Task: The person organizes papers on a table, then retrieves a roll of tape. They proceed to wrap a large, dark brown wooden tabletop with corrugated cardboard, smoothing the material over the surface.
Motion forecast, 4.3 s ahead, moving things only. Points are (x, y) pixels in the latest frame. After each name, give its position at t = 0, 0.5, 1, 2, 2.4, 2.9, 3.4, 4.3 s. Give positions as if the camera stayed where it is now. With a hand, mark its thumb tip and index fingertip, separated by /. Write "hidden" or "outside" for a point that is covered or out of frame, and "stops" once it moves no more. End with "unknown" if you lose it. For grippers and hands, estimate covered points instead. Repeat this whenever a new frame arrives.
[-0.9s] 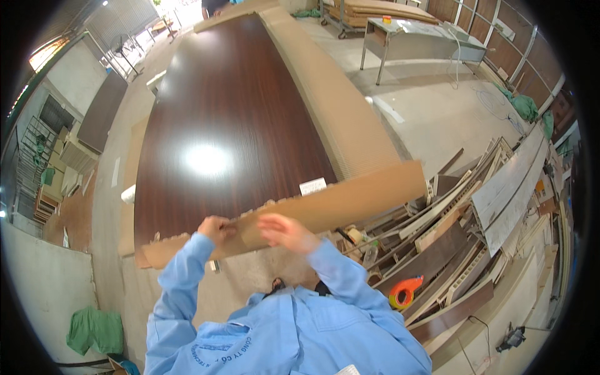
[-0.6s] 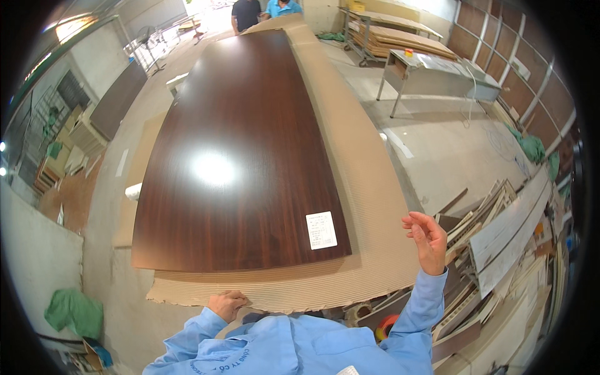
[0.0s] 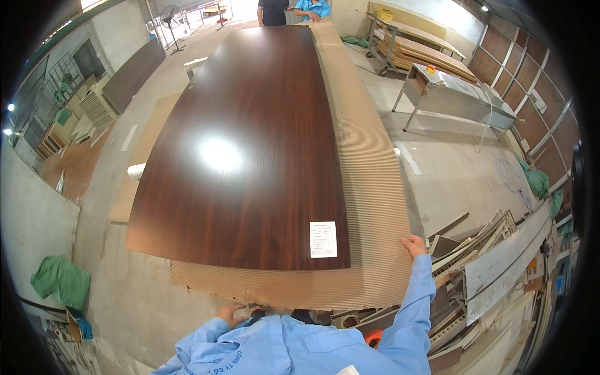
corrugated cardboard sheet with torn edge: (367, 169) (373, 161) (333, 177) (308, 167) (280, 158) (288, 141) (215, 130) (207, 91)
left hand: (243, 313)/(244, 308) (235, 276)/(237, 267) (266, 233)/(272, 224) (227, 286)/(226, 287) (194, 279)/(202, 277) (197, 291)/(204, 290) (187, 286)/(198, 293) (156, 246)/(159, 247)
right hand: (401, 239)/(400, 236) (417, 228)/(416, 226) (328, 229)/(330, 229) (297, 281)/(308, 250) (272, 258)/(276, 226) (473, 293)/(485, 283) (207, 285)/(200, 287) (205, 255)/(216, 260)

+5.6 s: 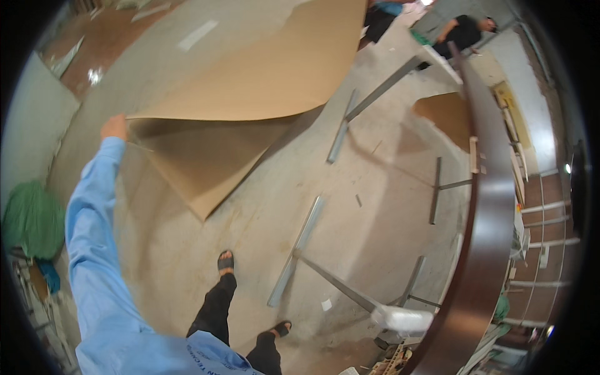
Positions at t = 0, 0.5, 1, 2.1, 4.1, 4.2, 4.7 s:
corrugated cardboard sheet with torn edge: (517, 183) (512, 309) (496, 365) (488, 360) (493, 357) (491, 360) (496, 351)
large corrugated cardboard sheet: (262, 70) (269, 51) hidden (421, 320) (375, 336) (329, 353) (337, 318)
right hand: (399, 372)/(417, 368) outside outside outside/(398, 372) outside/(406, 374) stops

